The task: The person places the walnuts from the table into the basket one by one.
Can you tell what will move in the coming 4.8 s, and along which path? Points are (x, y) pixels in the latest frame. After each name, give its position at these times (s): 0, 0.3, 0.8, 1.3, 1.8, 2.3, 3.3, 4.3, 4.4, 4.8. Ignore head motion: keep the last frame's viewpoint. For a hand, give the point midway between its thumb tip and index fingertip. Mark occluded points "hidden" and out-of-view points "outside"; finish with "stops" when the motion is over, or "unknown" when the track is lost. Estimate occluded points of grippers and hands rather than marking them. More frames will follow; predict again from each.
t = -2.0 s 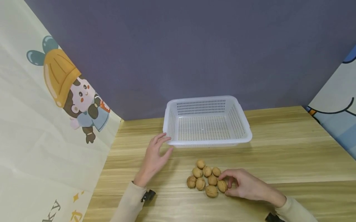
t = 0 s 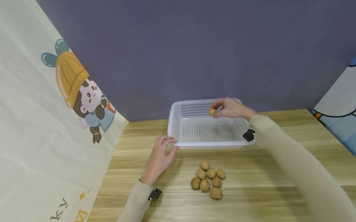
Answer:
walnut: (212, 112) (210, 113) (212, 121) (213, 124) (211, 126) stops
walnut: (221, 174) (221, 174) (221, 174) (221, 174) (221, 174) (221, 174) (219, 174) (221, 158) (222, 152) (213, 127)
right hand: (214, 113) (211, 114) (214, 122) (215, 124) (217, 114) (217, 136) (219, 177) (223, 161) (222, 154) (216, 128)

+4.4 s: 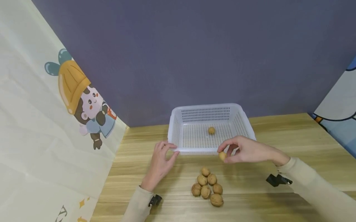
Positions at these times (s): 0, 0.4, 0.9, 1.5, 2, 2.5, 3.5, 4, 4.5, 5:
walnut: (222, 156) (213, 131) (212, 114) (215, 118) (216, 124) (216, 126) (212, 122) stops
right hand: (223, 158) (216, 133) (212, 115) (216, 118) (218, 124) (218, 126) (216, 121) (216, 156) (216, 177) (216, 182)

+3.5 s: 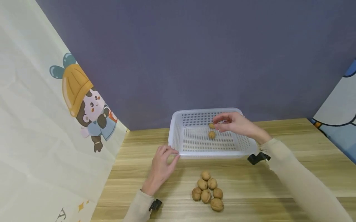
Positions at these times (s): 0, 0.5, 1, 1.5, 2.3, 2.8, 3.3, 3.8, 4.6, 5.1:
walnut: (212, 183) (212, 183) (212, 183) (212, 185) (213, 183) (211, 174) (210, 153) (200, 129) (205, 122) (206, 128)
right hand: (216, 125) (216, 160) (216, 182) (216, 187) (214, 184) (214, 176) (213, 153) (204, 128) (206, 122) (207, 127)

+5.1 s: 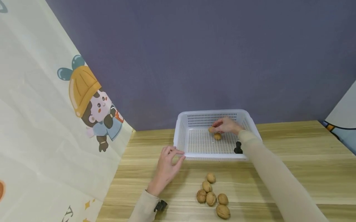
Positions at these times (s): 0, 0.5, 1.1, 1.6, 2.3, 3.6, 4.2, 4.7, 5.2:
walnut: (223, 199) (223, 199) (223, 199) (223, 199) (223, 199) (222, 198) (224, 183) (219, 156) (215, 123)
right hand: (213, 129) (214, 132) (206, 121) (206, 142) (223, 194) (226, 201) (226, 185) (222, 157) (216, 123)

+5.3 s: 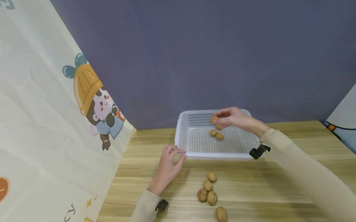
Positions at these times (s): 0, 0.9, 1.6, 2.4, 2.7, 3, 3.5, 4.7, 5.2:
walnut: (215, 120) (217, 122) (213, 126) (216, 130) stops
walnut: (212, 177) (212, 177) (212, 177) (212, 177) (212, 177) (212, 177) (212, 177) (213, 169) (211, 136)
right hand: (215, 119) (217, 122) (216, 126) (214, 119) (210, 136) (214, 166) (213, 180) (214, 172) (213, 138)

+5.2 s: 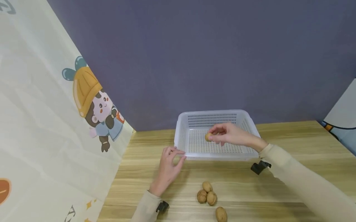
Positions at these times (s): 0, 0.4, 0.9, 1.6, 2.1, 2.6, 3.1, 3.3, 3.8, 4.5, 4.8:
walnut: (209, 137) (213, 120) (221, 125) (221, 134) (221, 135) stops
right hand: (211, 138) (214, 120) (223, 124) (224, 134) (224, 134) (222, 121) (211, 179) (213, 197) (215, 215) outside outside

